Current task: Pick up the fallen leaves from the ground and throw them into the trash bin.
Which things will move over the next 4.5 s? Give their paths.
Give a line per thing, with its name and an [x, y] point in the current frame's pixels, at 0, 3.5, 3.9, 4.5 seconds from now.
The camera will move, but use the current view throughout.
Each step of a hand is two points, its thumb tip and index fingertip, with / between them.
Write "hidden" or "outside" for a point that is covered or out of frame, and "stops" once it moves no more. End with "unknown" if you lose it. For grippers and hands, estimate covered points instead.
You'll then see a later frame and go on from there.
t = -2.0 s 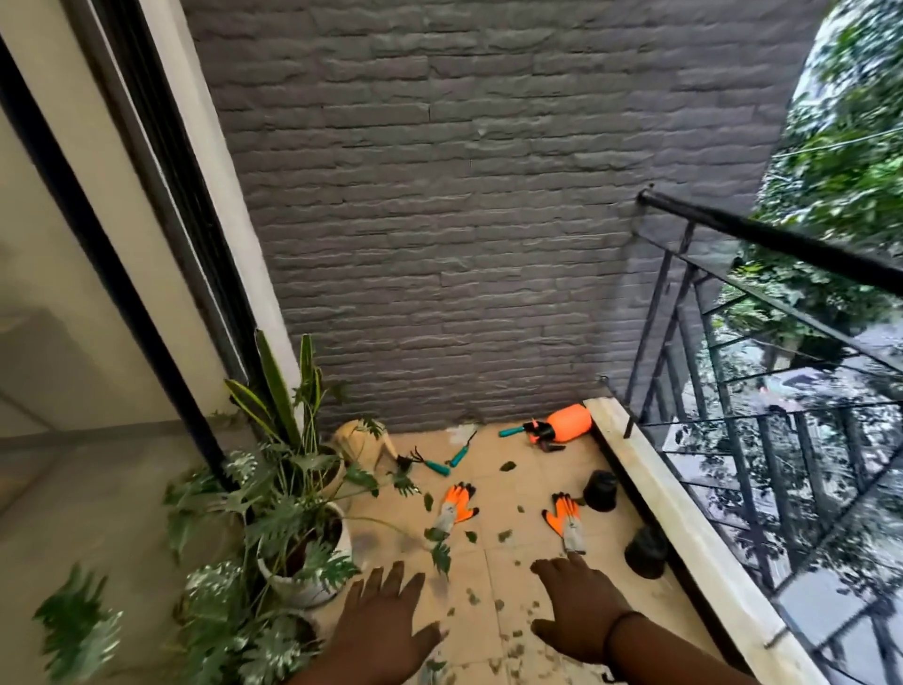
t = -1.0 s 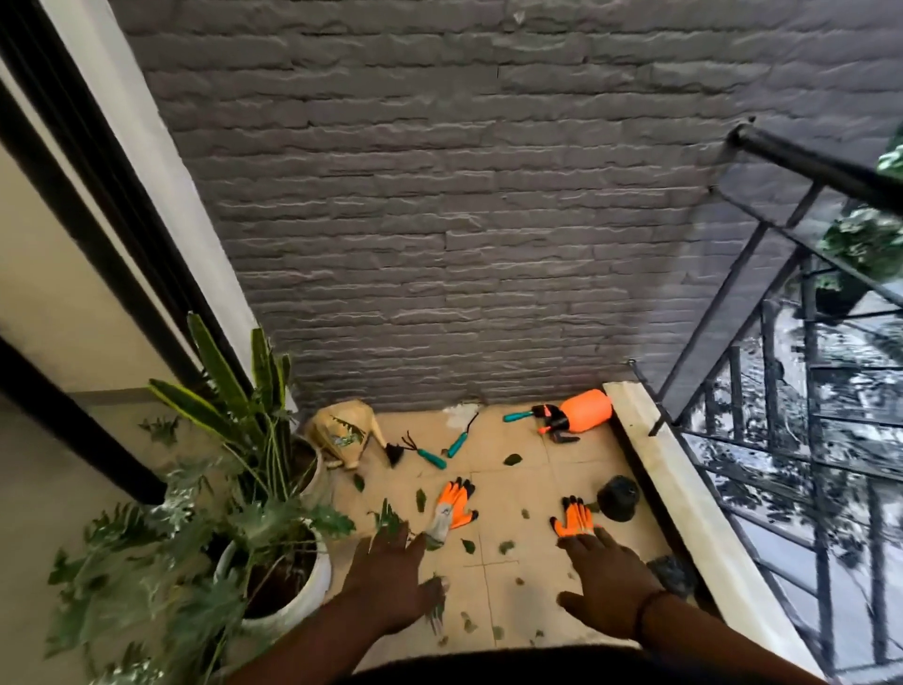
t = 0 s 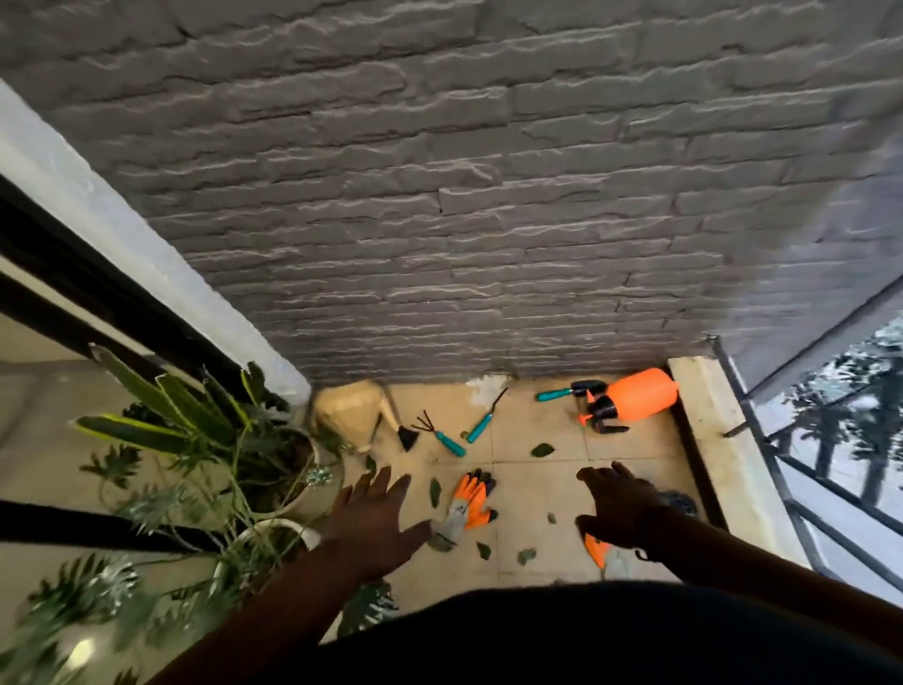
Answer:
second handful of green leaves: hidden [384, 477] [373, 460] [432, 501]
left hand: [433, 522]/[406, 470] [390, 474]/[382, 478] [373, 462]/[358, 462] [438, 502]/[434, 502]
right hand: [573, 515]/[581, 464] [458, 436]/[458, 423] [463, 437]/[462, 431] [475, 453]/[474, 453]

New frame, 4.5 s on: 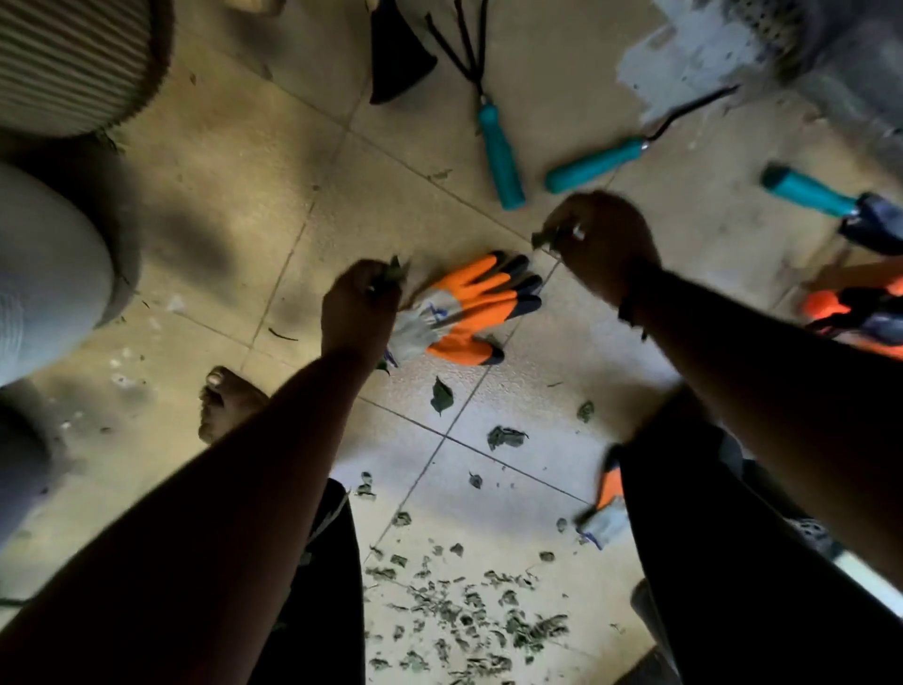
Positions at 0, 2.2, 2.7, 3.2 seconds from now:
second handful of green leaves: [388, 277] [447, 353] [579, 320] [561, 339]
left hand: [400, 290]/[392, 282] [471, 304]/[472, 271] unknown
right hand: [554, 235]/[549, 230] [487, 342]/[480, 333] [571, 328]/[572, 312] [593, 360]/[590, 346]

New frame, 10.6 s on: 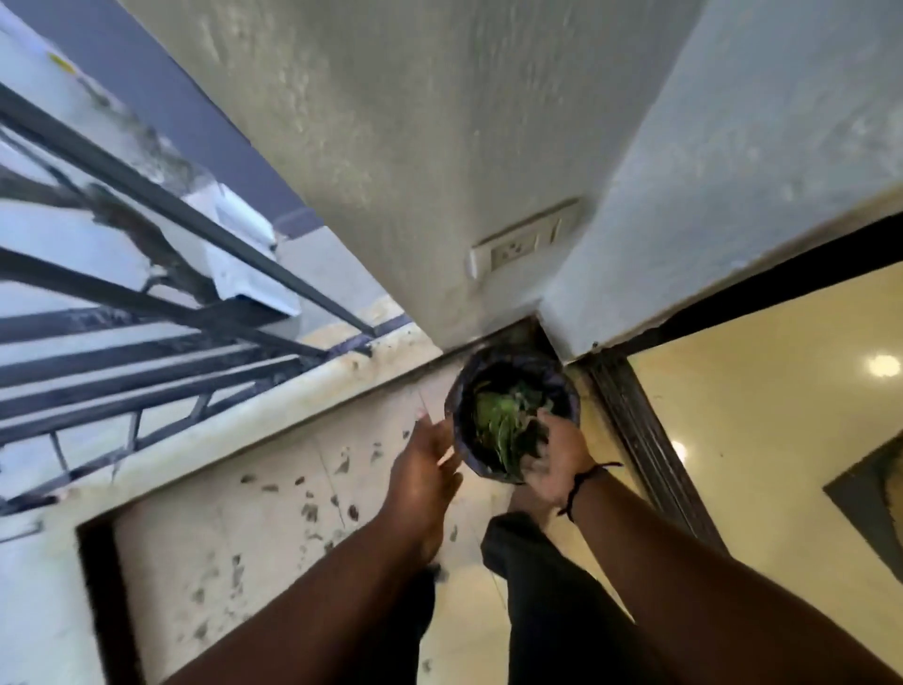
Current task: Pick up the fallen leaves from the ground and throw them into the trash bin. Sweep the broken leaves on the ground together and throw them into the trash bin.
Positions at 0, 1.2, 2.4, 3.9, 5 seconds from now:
left hand: [429, 416]/[458, 424] outside unknown
right hand: [530, 413]/[515, 422] outside unknown

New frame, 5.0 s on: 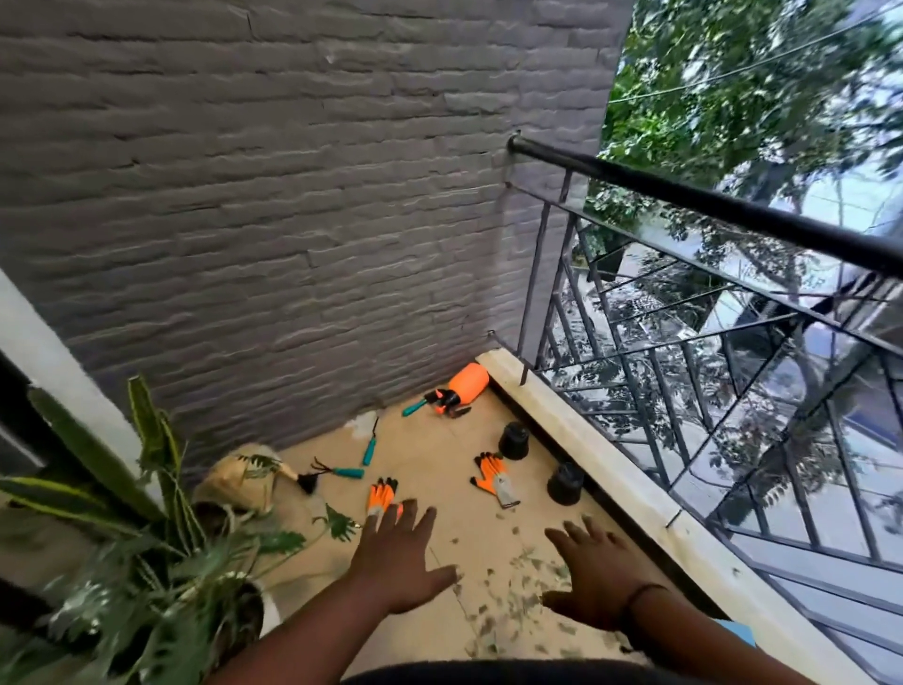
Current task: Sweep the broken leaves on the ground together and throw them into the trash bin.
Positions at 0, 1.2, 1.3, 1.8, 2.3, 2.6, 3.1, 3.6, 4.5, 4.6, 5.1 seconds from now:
left hand: [460, 567]/[432, 499] [423, 405]/[385, 393] [432, 397]/[402, 381] [433, 355]/[434, 334] [464, 337]/[466, 324] [475, 307]/[474, 312] [516, 316]/[527, 313] [536, 334]/[560, 339] [485, 357]/[522, 359] [471, 364]/[509, 366] [471, 369]/[507, 381]
right hand: [541, 594]/[546, 520] [503, 425]/[510, 397] [509, 419]/[520, 393] [494, 392]/[521, 373] [515, 387]/[552, 392] [542, 376]/[570, 372] [563, 362]/[595, 368] [503, 372]/[532, 399] [445, 401]/[473, 434] [436, 413]/[463, 447] [421, 433]/[432, 475]

